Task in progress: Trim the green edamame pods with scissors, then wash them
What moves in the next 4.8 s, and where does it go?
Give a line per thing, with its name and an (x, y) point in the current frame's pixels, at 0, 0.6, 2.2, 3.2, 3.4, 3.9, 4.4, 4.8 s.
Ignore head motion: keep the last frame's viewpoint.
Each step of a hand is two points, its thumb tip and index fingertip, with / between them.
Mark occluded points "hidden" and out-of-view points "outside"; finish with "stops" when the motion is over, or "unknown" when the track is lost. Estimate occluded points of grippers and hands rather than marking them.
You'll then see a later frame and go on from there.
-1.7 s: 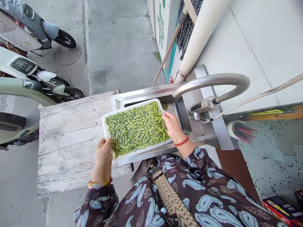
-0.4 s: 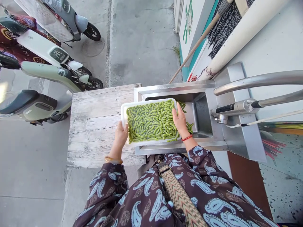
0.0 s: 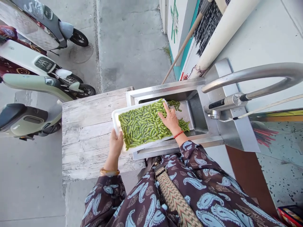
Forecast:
white plastic tray of edamame: (143, 124) (146, 125) (146, 126) (153, 125) (155, 124) (160, 123) (163, 124) (165, 124)
left hand: (124, 131)/(121, 128) (126, 132)/(123, 129) (126, 130)/(122, 130) (141, 125)/(135, 124) (146, 126)/(139, 123) (157, 127)/(148, 122) (165, 128)/(155, 122) (171, 130)/(160, 122)
right hand: (159, 114)/(165, 103) (160, 114)/(166, 105) (164, 114)/(167, 105) (169, 111)/(170, 104) (170, 111)/(171, 104) (173, 110)/(172, 104) stops

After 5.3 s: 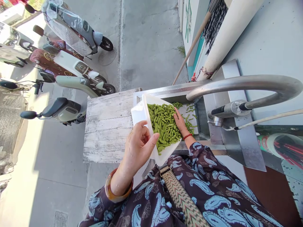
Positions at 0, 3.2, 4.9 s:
white plastic tray of edamame: (160, 126) (118, 124) (118, 124)
small pile of green edamame pods: (188, 123) (175, 124) hidden
left hand: (157, 134)/(150, 126) (150, 131)/(150, 126) unknown
right hand: (174, 114)/(174, 108) (171, 122)/(174, 116) (188, 120)/(184, 116)

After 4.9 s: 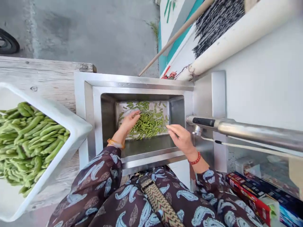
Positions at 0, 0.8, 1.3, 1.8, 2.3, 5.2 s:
right hand: (172, 132)/(168, 126) (163, 129)/(159, 122) (183, 133)/(180, 131) unknown

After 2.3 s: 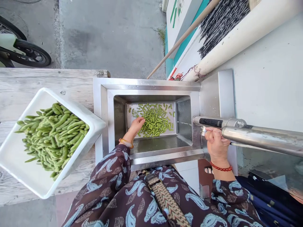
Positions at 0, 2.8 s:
left hand: (145, 120)/(145, 119) (153, 113)/(152, 111)
right hand: (211, 132)/(204, 129) (156, 112)/(154, 109)

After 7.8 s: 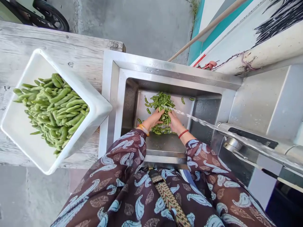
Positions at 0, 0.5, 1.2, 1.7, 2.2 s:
small pile of green edamame pods: (162, 113) (162, 107) (165, 108) (162, 109) (163, 109)

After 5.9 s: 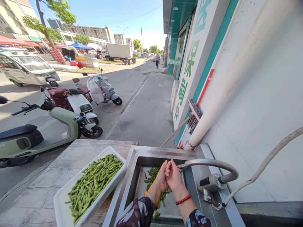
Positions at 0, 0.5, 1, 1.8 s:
white plastic tray of edamame: (91, 188) (91, 188) (91, 188) (104, 175)
left hand: (169, 161)/(173, 169) (172, 167)/(173, 170) (168, 163)/(168, 160) (122, 176)/(111, 171)
right hand: (172, 160)/(170, 170) (168, 165)/(169, 168) (173, 168)/(172, 167) (169, 169)/(168, 169)

